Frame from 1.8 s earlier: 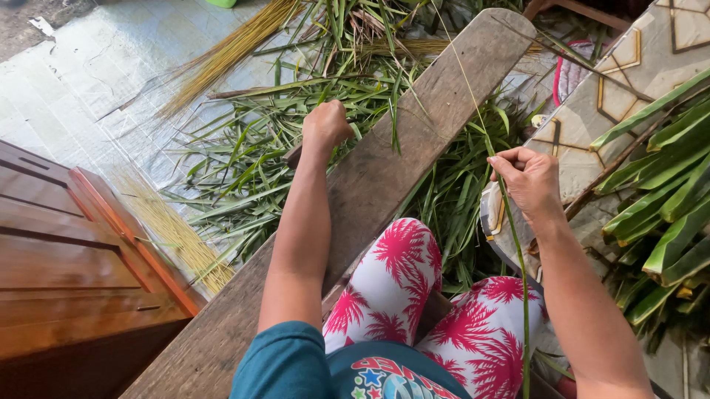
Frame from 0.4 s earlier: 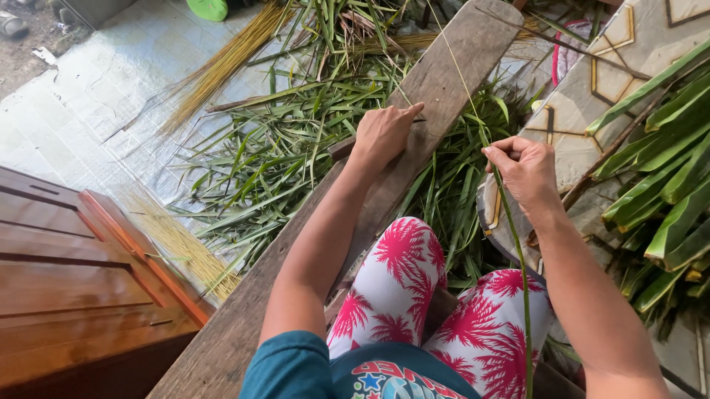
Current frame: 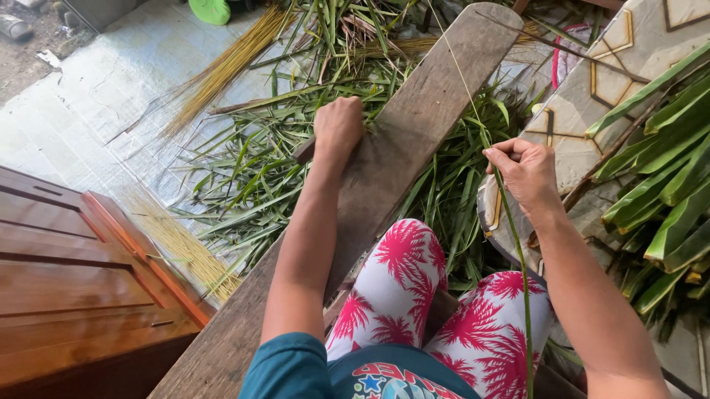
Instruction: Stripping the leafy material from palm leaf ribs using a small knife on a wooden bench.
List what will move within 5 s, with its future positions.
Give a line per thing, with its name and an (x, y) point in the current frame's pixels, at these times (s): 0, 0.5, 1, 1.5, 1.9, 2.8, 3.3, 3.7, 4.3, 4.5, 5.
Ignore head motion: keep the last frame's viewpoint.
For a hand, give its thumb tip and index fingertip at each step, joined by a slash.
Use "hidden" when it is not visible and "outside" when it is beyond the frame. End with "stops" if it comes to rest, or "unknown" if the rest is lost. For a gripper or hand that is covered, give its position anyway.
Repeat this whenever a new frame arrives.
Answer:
small knife with wooden handle: (307, 150) (346, 153) (397, 158) (429, 167) (426, 168) (406, 140) (411, 157) (419, 161) (437, 162) stops
long thin green palm leaf rib: (495, 172) (493, 168) (487, 158) (477, 146) (474, 138) (448, 138) (455, 149) (458, 149) (469, 155) stops
left hand: (353, 116)/(358, 114) (370, 112)/(355, 100) (424, 132)/(432, 134) (442, 150)/(458, 136) (443, 154)/(461, 143) (409, 111)/(415, 90) (425, 139)/(437, 121) (432, 142)/(443, 127) (446, 149)/(455, 139) (453, 151)/(463, 140) (452, 147)/(459, 139)
right hand: (489, 150)/(488, 149) (483, 149)/(484, 155) (483, 150)/(482, 148) (478, 154)/(475, 155) (477, 155)/(476, 157) (464, 167)/(459, 165) (458, 153)/(453, 154) (458, 148)/(452, 151) (464, 150)/(461, 153) stops

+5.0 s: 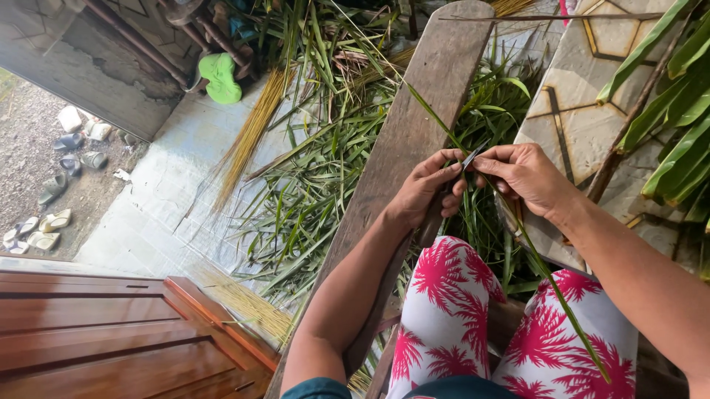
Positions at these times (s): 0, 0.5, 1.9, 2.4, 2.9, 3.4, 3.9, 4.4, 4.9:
small knife with wooden handle: (449, 186) (446, 179) (373, 175) (434, 185) (434, 184) (408, 171) (395, 161) (388, 158) (368, 158)
long thin green palm leaf rib: (477, 166) (474, 166) (468, 173) (475, 159) (470, 160) (464, 166) (461, 170) stops
left hand: (459, 165)/(465, 155) (451, 159)/(456, 150) (365, 131)/(369, 120) (449, 162)/(460, 145) (448, 160)/(457, 151) (415, 142)/(420, 134) (397, 133)/(403, 123) (385, 126)/(391, 117) (357, 127)/(358, 117)
right hand: (475, 162)/(472, 165) (471, 161)/(470, 167) (468, 173)/(468, 180) (475, 161)/(477, 162) (472, 165)/(473, 165) (465, 169)/(468, 170) (460, 173)/(463, 174) (463, 176)/(464, 177) (468, 176)/(469, 179)

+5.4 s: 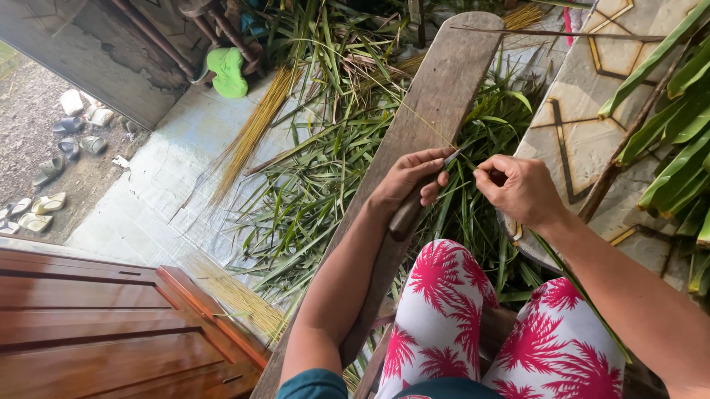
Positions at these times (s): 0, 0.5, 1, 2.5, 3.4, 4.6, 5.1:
small knife with wooden handle: (425, 185) (425, 185) (401, 175) (424, 187) (371, 161) (393, 172) (361, 165)
left hand: (441, 161)/(452, 148) (442, 161)/(452, 151) (408, 140)/(416, 130) (443, 165)/(453, 157) (368, 130)/(372, 121) (402, 139)/(408, 130) (350, 129)/(350, 120)
right hand: (478, 171)/(479, 173) (475, 173)/(477, 172) (472, 175)/(475, 177) (472, 177)/(472, 174) (469, 183)/(469, 182) (470, 182)/(468, 185) (468, 179)/(467, 188)

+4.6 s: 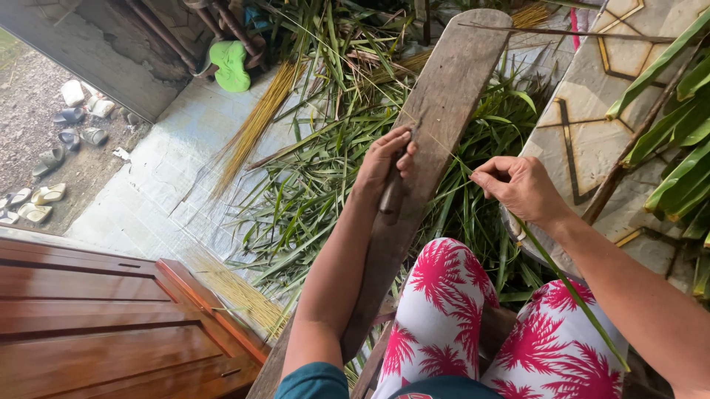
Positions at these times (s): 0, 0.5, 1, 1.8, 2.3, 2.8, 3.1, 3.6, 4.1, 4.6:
small knife with wooden handle: (397, 168) (365, 160) (438, 184) (411, 173) (378, 162) (381, 166) (425, 180) (384, 159) (439, 187) (398, 163)
left hand: (408, 135)/(413, 126) (354, 124)/(355, 115) (453, 162)/(464, 150) (424, 142)/(429, 133) (379, 124)/(383, 114) (385, 127)/(387, 119) (441, 157)/(452, 146) (380, 125)/(384, 111) (455, 165)/(467, 153) (403, 129)/(408, 113)
right hand: (475, 179)/(473, 182) (474, 177)/(472, 186) (482, 161)/(480, 167) (475, 168)/(474, 173) (469, 180)/(469, 186) (479, 163)/(476, 169) (479, 162)/(478, 168) (475, 177)/(474, 182) (479, 164)/(476, 169) (472, 180)/(470, 177)

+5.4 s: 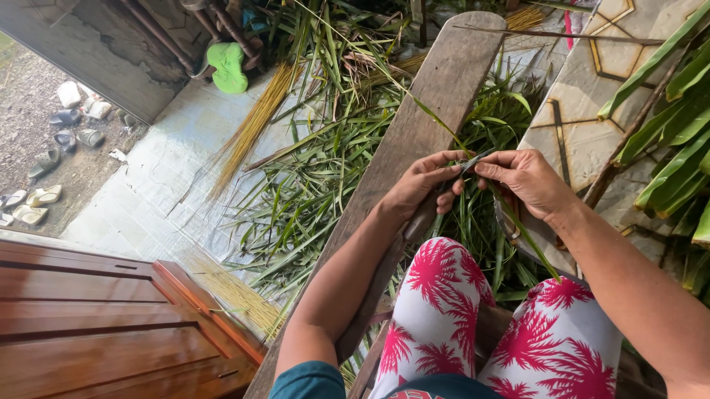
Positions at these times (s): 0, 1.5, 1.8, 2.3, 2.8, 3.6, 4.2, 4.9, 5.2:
small knife with wooden handle: (442, 191) (437, 185) (418, 172) (397, 167) (421, 183) (413, 175) (420, 180) (438, 188) (438, 189)
long thin green palm leaf rib: (468, 155) (465, 155) (458, 160) (456, 164) (467, 154) (463, 159) (475, 149) (469, 157) (469, 161)
left hand: (459, 168)/(468, 154) (453, 160)/(461, 152) (429, 146)/(436, 138) (400, 132)/(405, 124) (434, 153)/(445, 140) (424, 143)/(430, 135) (431, 149)/(439, 139) (454, 165)/(466, 152) (456, 166)/(466, 155)
right hand: (473, 167)/(471, 166) (472, 166)/(471, 170) (468, 173)/(466, 177) (468, 176)/(466, 182) (477, 163)/(474, 168) (474, 172)/(471, 177) (482, 164)/(483, 166) (477, 167)/(477, 163) (476, 167)/(475, 165)

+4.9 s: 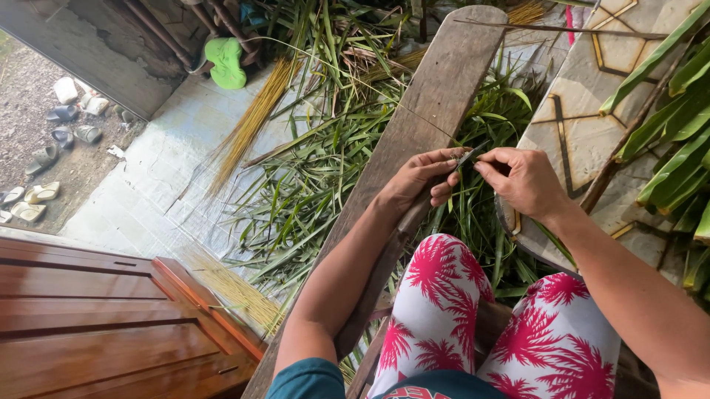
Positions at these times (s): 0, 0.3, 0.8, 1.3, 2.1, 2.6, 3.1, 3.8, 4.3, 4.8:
small knife with wooden handle: (437, 185) (438, 186) (436, 182) (392, 162) (435, 182) (420, 178) (380, 157) (432, 181) (396, 164) (415, 174)
left hand: (454, 162)/(465, 149) (456, 163)/(466, 152) (453, 158)/(461, 152) (400, 129)/(403, 124) (451, 160)/(462, 148) (436, 150)/(445, 140) (380, 124)/(384, 113) (451, 157)/(461, 145) (405, 130)/(412, 117) (428, 142)/(437, 128)
right hand: (477, 164)/(477, 160) (476, 164)/(475, 162) (477, 166)/(472, 163) (471, 175)/(468, 176) (477, 164)/(476, 160) (476, 166)/(475, 163) (470, 170)/(467, 169) (476, 165)/(472, 165) (471, 168)/(469, 173) (478, 165)/(477, 159)

